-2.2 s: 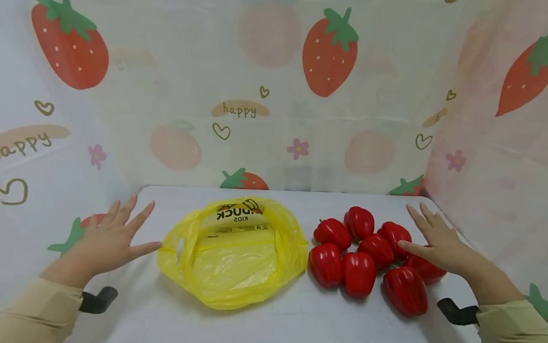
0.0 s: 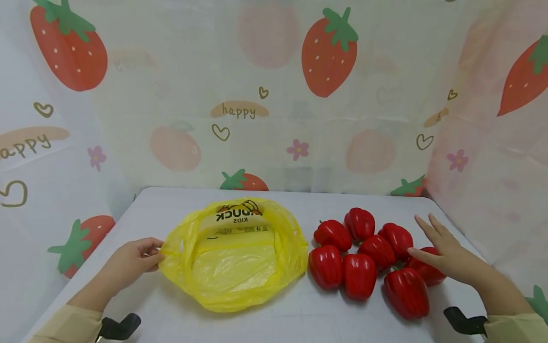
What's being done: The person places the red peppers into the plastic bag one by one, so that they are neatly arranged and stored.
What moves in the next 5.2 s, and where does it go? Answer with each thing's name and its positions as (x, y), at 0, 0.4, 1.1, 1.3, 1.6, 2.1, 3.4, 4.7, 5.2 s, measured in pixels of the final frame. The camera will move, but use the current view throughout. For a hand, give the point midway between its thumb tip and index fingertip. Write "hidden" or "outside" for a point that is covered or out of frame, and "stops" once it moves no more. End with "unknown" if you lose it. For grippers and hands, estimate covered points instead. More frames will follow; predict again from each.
red bell pepper: (428, 269) (428, 269) (428, 269) (428, 269) (428, 264) (427, 261) (428, 257) (433, 247) (430, 233)
right hand: (399, 229) (407, 231) (411, 243) (412, 249) (413, 253) (414, 251) (415, 254) (422, 246) (417, 232)

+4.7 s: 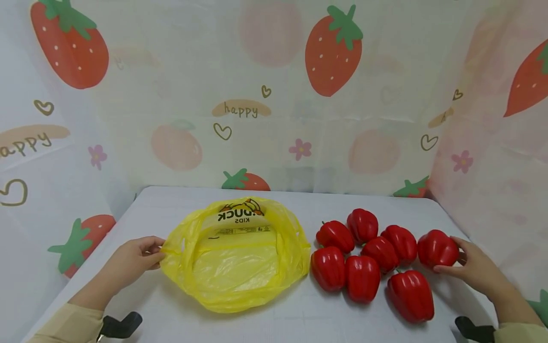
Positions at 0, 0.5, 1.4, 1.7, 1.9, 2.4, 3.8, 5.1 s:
red bell pepper: (438, 250) (435, 235) (375, 210) (345, 210) (326, 211) (284, 217) (217, 236) (210, 237)
right hand: (426, 248) (421, 234) (367, 208) (341, 208) (324, 208) (284, 213) (221, 228) (214, 231)

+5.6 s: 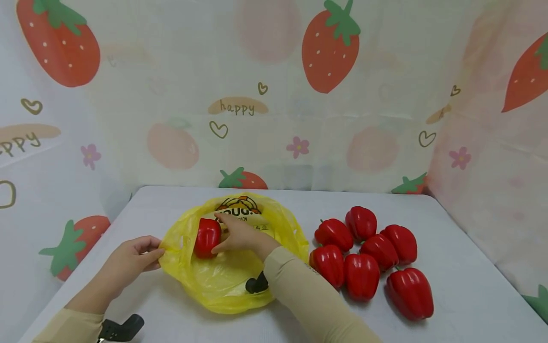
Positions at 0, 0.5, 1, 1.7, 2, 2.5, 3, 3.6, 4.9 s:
right hand: (214, 227) (225, 227) (236, 223) (276, 204) (304, 201) (343, 199) (374, 205) (393, 217) (388, 236)

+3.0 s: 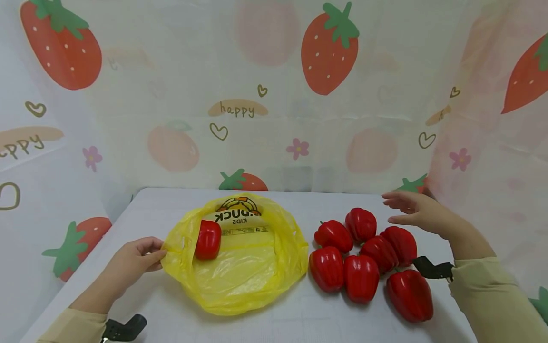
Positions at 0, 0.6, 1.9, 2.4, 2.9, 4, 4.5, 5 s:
red bell pepper: (400, 245) (400, 245) (399, 242) (399, 243) (400, 243) (406, 234) (406, 222) (397, 216)
right hand: (374, 206) (393, 219) (388, 238) (388, 239) (389, 239) (398, 231) (399, 219) (389, 213)

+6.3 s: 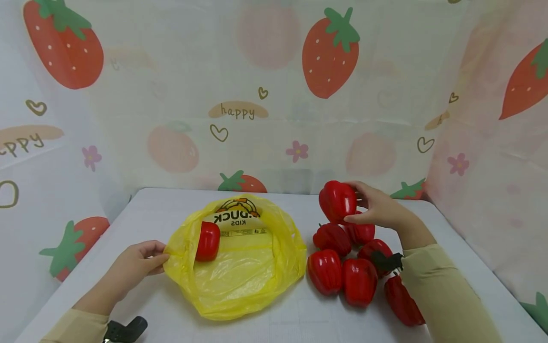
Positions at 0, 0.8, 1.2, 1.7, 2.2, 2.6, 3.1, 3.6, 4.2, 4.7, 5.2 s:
red bell pepper: (337, 202) (293, 208) (276, 210) (255, 219) (239, 226) (236, 228) (236, 228) (231, 232) stops
right hand: (334, 201) (292, 205) (276, 208) (257, 214) (241, 221) (239, 221) (238, 221) (233, 223) (233, 224) (235, 224) (241, 220)

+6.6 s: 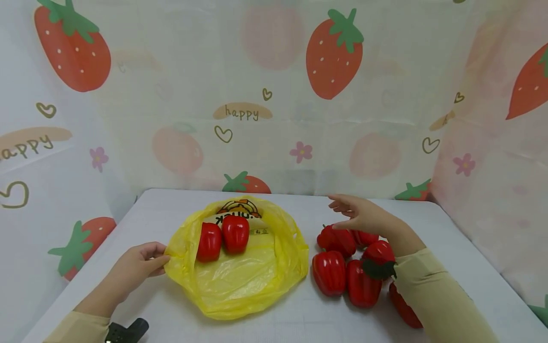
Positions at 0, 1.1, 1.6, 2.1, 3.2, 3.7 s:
red bell pepper: (404, 306) (404, 306) (404, 306) (404, 306) (413, 300) (420, 285)
right hand: (322, 209) (384, 235) (393, 251) (394, 264) (395, 274) (404, 263)

